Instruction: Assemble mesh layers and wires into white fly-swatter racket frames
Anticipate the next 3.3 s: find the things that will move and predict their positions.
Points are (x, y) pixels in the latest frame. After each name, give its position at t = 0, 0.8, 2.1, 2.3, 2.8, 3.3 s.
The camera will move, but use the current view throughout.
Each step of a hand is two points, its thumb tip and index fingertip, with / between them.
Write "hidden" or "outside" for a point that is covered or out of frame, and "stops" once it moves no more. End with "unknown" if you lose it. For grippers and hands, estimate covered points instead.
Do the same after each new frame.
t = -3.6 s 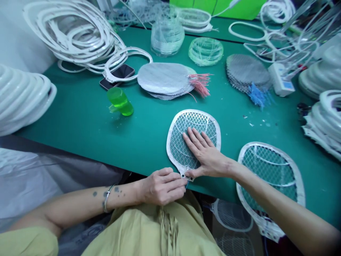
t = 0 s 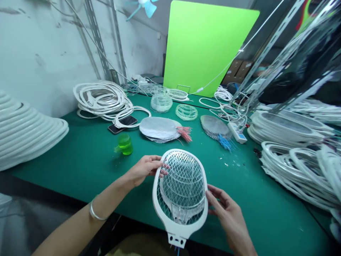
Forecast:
white racket frame half with lattice grille: (181, 191) (184, 182) stops
left hand: (166, 161)/(167, 162) (166, 159)/(167, 162) (163, 171)/(160, 177) (163, 172)/(160, 175) (170, 191)/(171, 166) (170, 193)/(171, 167)
right hand: (210, 188)/(209, 185) (206, 183)/(207, 181) (205, 192)/(207, 192) (205, 192)/(209, 186) (189, 210)/(201, 179) (185, 208)/(202, 179)

